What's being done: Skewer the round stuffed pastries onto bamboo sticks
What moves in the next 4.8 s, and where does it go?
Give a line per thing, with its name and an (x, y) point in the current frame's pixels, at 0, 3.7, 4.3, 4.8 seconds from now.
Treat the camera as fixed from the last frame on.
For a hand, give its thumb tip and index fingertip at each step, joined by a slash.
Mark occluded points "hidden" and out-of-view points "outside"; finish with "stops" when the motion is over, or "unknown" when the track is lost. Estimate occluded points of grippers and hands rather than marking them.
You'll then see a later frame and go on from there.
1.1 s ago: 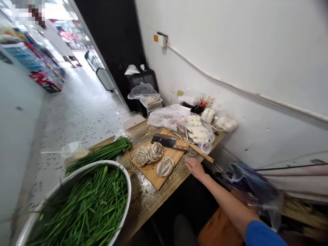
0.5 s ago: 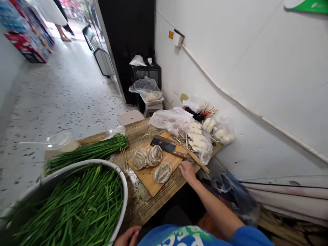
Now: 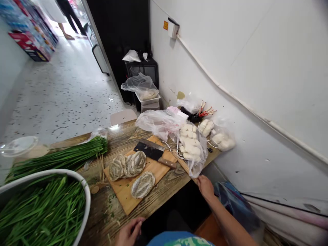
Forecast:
round flat stuffed pastry: (143, 184) (153, 177) stops
left hand: (143, 221)/(147, 222) (147, 198)/(147, 189) (145, 185)/(145, 184) (147, 184)/(145, 184)
right hand: (198, 180)/(197, 183) (157, 174)/(159, 174) (156, 176)/(155, 174) (158, 174)/(158, 173)

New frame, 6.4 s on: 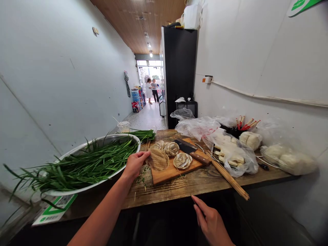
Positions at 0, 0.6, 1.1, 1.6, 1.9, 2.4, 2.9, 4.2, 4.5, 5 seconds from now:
round flat stuffed pastry: (158, 159) (162, 170) (163, 171) (161, 171) (162, 168) (163, 167) (162, 166) (162, 161) (159, 162) (159, 161)
thin bamboo skewer: (190, 193) (186, 191) (188, 187) (188, 188) (182, 186) (180, 187) (179, 187) (176, 185) (174, 184) (172, 183)
left hand: (151, 152)/(152, 154) (169, 181)/(169, 177) (162, 173)/(164, 166) (158, 166)/(153, 166) (159, 166)/(156, 160) (168, 173)/(166, 169) (168, 175)/(163, 170) (166, 170)/(162, 168) stops
right hand: (196, 207)/(190, 197) (193, 200)/(186, 193) (204, 199)/(190, 190) (202, 196)/(191, 190) (199, 198)/(190, 194) (196, 202)/(189, 196) (196, 204)/(188, 196) (190, 206)/(182, 196) (187, 205)/(181, 196) (183, 201)/(178, 197)

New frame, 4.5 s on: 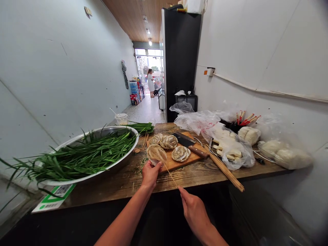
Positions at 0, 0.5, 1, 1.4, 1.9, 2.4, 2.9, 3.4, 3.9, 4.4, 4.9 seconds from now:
round flat stuffed pastry: (157, 154) (157, 154) (159, 152) (158, 153) (155, 154) (156, 154) (153, 151) (173, 167) (173, 169) stops
thin bamboo skewer: (171, 176) (170, 175) (169, 176) (169, 175) (168, 178) (170, 177) (178, 177) (190, 177) (189, 178) (188, 176) (186, 174)
left hand: (163, 161)/(158, 161) (163, 161)/(159, 160) (164, 161)/(160, 159) (164, 161)/(160, 159) (164, 161)/(160, 161) (166, 162)/(163, 162) (156, 157)/(154, 157) (161, 166)/(166, 162) (162, 168)/(167, 166) (163, 172)/(166, 176) (164, 177)/(165, 182)
right hand: (184, 196)/(178, 188) (180, 192)/(175, 189) (177, 192)/(173, 190) (177, 191)/(172, 190) (174, 193)/(170, 191) (177, 194)/(172, 189) (186, 189)/(182, 189) (183, 173)/(182, 179) (182, 175)/(184, 181) (181, 173)/(183, 180) (180, 168)/(179, 173)

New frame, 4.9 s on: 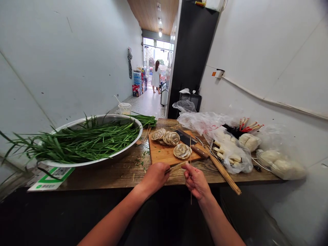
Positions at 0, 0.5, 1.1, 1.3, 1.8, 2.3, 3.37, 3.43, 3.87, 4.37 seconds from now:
round flat stuffed pastry: (177, 166) (165, 155) (165, 156) (165, 156) (163, 155) (150, 154) (162, 152) stops
thin bamboo skewer: (191, 171) (176, 166) (174, 171) (175, 170) (172, 165) (170, 177) (172, 177) (172, 176) (171, 176) hidden
left hand: (168, 171)/(168, 176) (161, 163)/(163, 164) (166, 166)/(168, 164) (167, 166)/(170, 166) (164, 163)/(163, 160) (153, 163)/(150, 158) (165, 161)/(161, 156) stops
right hand: (186, 164)/(182, 169) (170, 160)/(170, 164) (168, 161)/(168, 163) (169, 161)/(169, 164) (164, 161)/(162, 163) (175, 189)/(171, 181) (182, 194)/(176, 188) (183, 194)/(175, 189) (181, 193)/(174, 186) unknown

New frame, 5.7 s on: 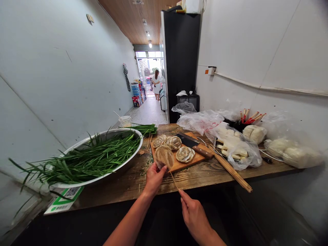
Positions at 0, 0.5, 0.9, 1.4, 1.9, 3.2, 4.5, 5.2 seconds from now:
round flat stuffed pastry: (164, 158) (165, 159) (169, 162) (167, 164) (168, 165) (171, 165) (174, 169) (174, 169)
left hand: (169, 166)/(166, 163) (170, 167)/(167, 164) (172, 167)/(169, 164) (166, 161)/(166, 160) (169, 161)/(168, 161) (171, 161)/(169, 161) (172, 165)/(174, 164) (173, 166)/(174, 164)
right hand: (183, 198)/(178, 190) (184, 195)/(179, 187) (185, 192)/(179, 185) (183, 196)/(177, 188) (183, 196)/(178, 188) (182, 195)/(178, 186) (182, 188)/(179, 188) (181, 186)/(178, 189)

